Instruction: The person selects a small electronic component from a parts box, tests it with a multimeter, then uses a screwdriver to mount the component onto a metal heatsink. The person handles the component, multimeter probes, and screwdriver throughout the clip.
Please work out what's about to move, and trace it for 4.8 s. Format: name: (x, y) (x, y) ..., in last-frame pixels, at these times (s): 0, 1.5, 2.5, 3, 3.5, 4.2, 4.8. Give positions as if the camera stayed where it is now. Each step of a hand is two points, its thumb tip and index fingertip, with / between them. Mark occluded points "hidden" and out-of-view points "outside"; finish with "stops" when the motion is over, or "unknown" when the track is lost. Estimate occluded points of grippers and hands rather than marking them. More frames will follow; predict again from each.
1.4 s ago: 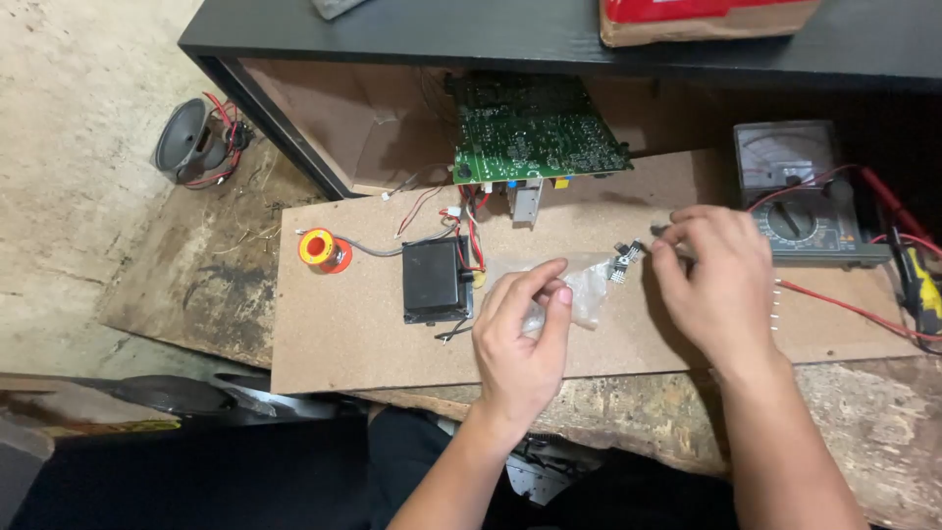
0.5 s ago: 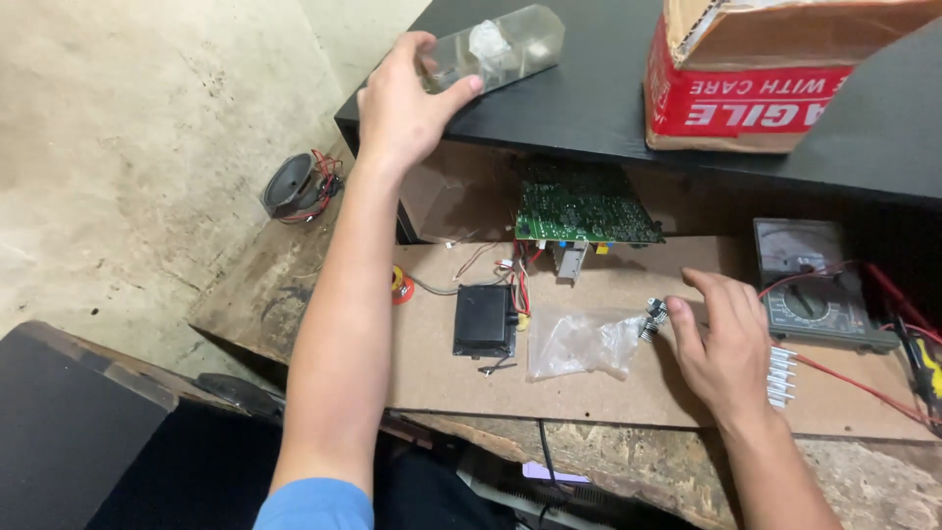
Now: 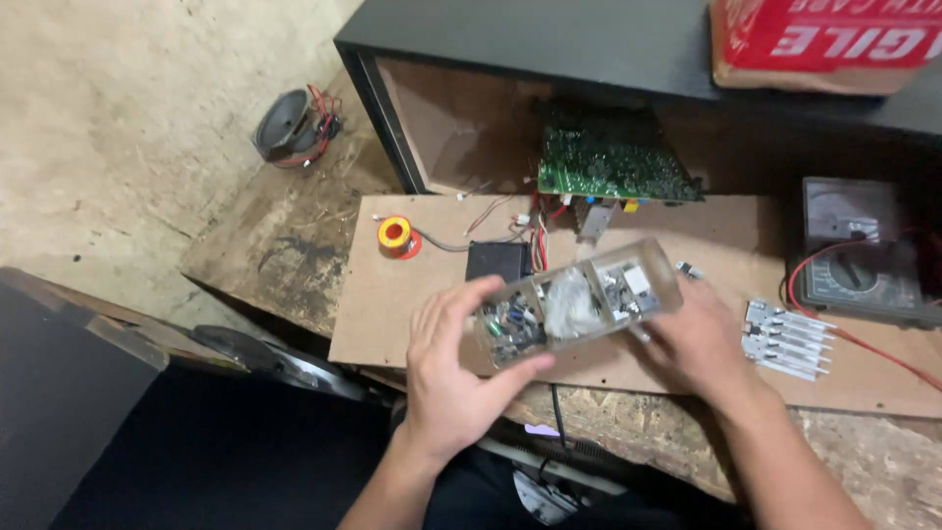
clear plastic parts box: (574, 303) (615, 327) (613, 325) (610, 325) stops
small crumpled plastic packet: (571, 302) (669, 309) (659, 318) hidden hidden hidden hidden
left hand: (550, 361)/(495, 286) (590, 360)/(562, 306) stops
right hand: (615, 326)/(633, 323) (688, 298)/(692, 294) (665, 307)/(673, 310) (648, 314)/(646, 308) (619, 341)/(604, 318) stops

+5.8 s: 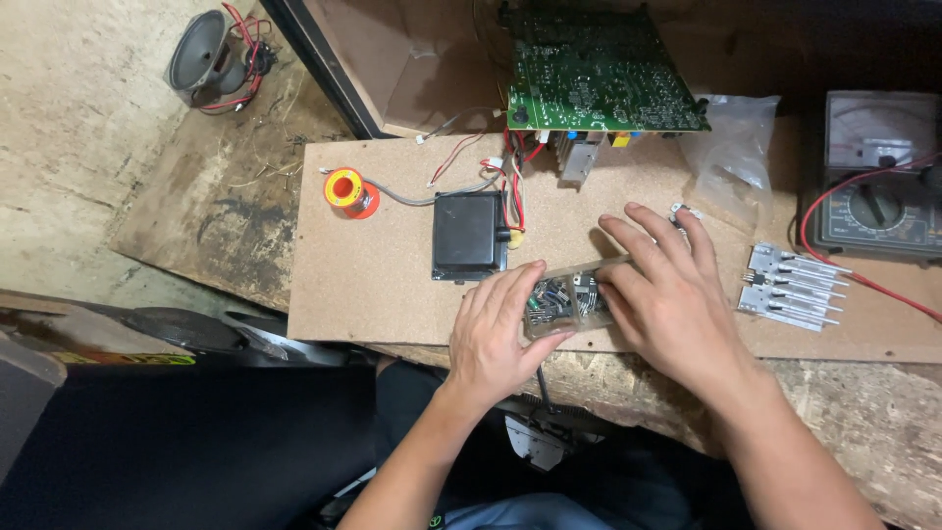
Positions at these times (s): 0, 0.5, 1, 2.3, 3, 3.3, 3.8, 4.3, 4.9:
clear plastic parts box: (583, 296) (595, 294) (563, 274) (603, 259) (603, 259) (607, 271) (577, 273) (573, 267) (552, 284)
single black transistor with metal tab: hidden hidden (683, 254) (646, 285) (627, 286) (642, 251) (641, 272) (640, 290) (640, 290)
bunch of small transistors: (683, 213) (683, 213) (683, 213) (683, 213) (683, 213) (683, 213) (683, 213) (683, 213) (668, 238)
left hand: (572, 327)/(539, 267) (577, 332)/(531, 273) (562, 316)/(499, 266) (644, 278)/(639, 281) (638, 292)/(641, 287) (593, 312)/(571, 247) (560, 309)/(530, 246) (557, 302)/(516, 240) (558, 336)/(493, 260)
right hand: (600, 290)/(606, 277) (640, 275)/(633, 270) (714, 264)/(708, 261) (654, 293)/(659, 287) (643, 288)/(636, 286) (664, 263)/(662, 257) (627, 310)/(645, 301) (736, 225)/(745, 187) (652, 257)/(685, 207)

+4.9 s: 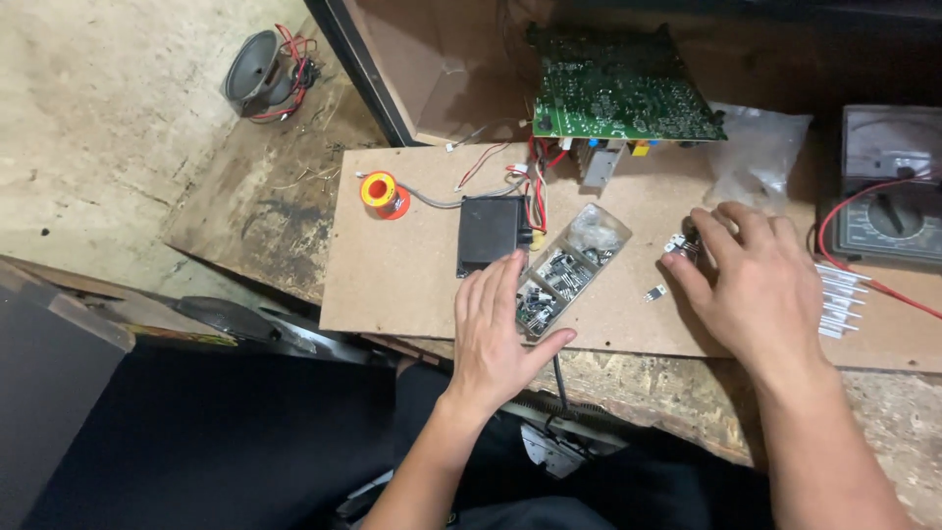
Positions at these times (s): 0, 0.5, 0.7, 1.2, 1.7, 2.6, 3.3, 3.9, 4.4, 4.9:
clear plastic parts box: (568, 271) (570, 270) (572, 269) (577, 271) (580, 271) (587, 278) stops
clear plastic bag: (757, 155) (757, 155) (757, 155) (757, 155) (757, 155) (772, 157) (733, 180) (807, 177) (563, 126) (476, 174)
bunch of small transistors: (683, 241) (668, 235) (670, 236) (672, 237) (724, 221) (861, 180) (808, 207) hidden hidden hidden
left hand: (574, 331)/(515, 256) (553, 315)/(530, 280) (554, 316)/(537, 281) (559, 319)/(550, 286) (559, 318)/(555, 291) (744, 197)/(714, 192) (791, 220)/(774, 238) (770, 158)/(749, 200) (512, 132)/(525, 154) (461, 198)/(466, 226)
right hand: (667, 258)/(700, 212) (673, 255)/(677, 227) (675, 253)/(678, 228) (680, 250)/(686, 231) (693, 252)/(680, 227) (832, 200)/(829, 181) (790, 220)/(796, 196) outside (827, 211)/(850, 173) outside

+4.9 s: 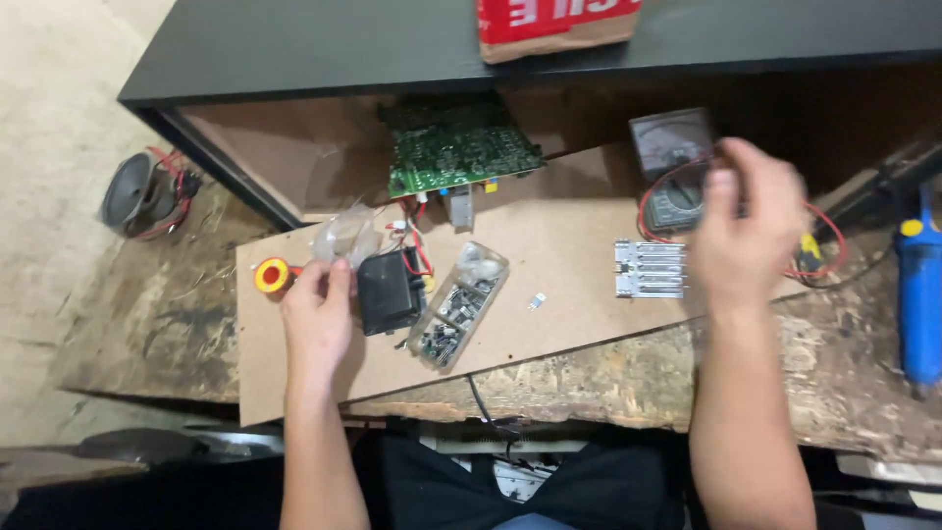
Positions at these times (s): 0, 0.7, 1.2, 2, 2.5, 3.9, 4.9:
red multimeter probe: (758, 152) (762, 137) (555, 274) (532, 421) (495, 357) (507, 334) (511, 334)
black multimeter probe: hidden hidden hidden (765, 297) (602, 252) (580, 297) (579, 301)
finned metal heatsink: (649, 269) (649, 269) (649, 269) (649, 269) (592, 242) stops
left hand: (339, 263)/(351, 286) (444, 333)/(440, 345) (534, 252)/(576, 239) (557, 443)/(545, 398) (515, 359)/(498, 329) (523, 327)/(518, 313) (527, 327)/(524, 313)
right hand: (726, 171)/(725, 146) (784, 164)/(771, 131) (637, 309)/(617, 291) (731, 279)/(730, 265) (586, 260)/(606, 250) (549, 294)/(544, 286) (548, 294)/(543, 294)

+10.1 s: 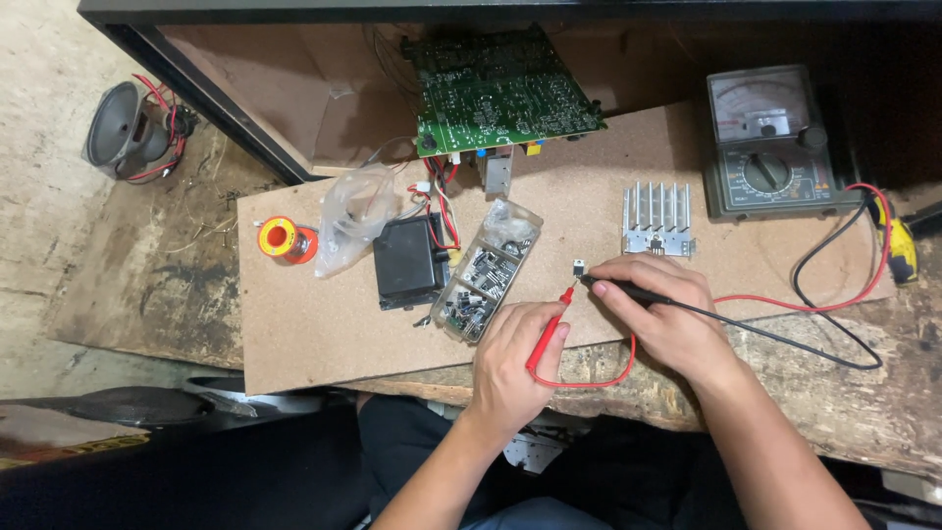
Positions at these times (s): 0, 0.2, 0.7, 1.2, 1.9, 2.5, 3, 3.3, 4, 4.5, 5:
single black transistor with metal tab: (578, 268) (578, 268) (578, 268) (578, 268) (578, 268) (578, 268) (621, 289) (650, 303) (670, 338) (628, 298) (624, 281)
red multimeter probe: (548, 330) (548, 329) (548, 329) (553, 329) (554, 330) (645, 401) (828, 352) (811, 337) stops
black multimeter probe: (630, 289) (631, 290) (630, 289) (630, 289) (629, 289) (694, 393) (935, 352) outside (906, 322) stops
left hand: (566, 323)/(565, 313) (566, 323)/(566, 313) (568, 323)/(567, 313) (572, 324)/(571, 309) (573, 327)/(572, 310) (661, 393)/(662, 373) (578, 289)/(585, 272) (653, 315)/(651, 297) (671, 349)/(677, 332) (637, 315)/(636, 294) (632, 292)/(630, 279)
right hand: (597, 285)/(588, 277) (595, 283)/(587, 278) (597, 283)/(588, 279) (596, 284)/(588, 279) (597, 283)/(588, 279) (676, 377)/(648, 352) (895, 361)/outside outside (695, 335)/(687, 346) outside outside

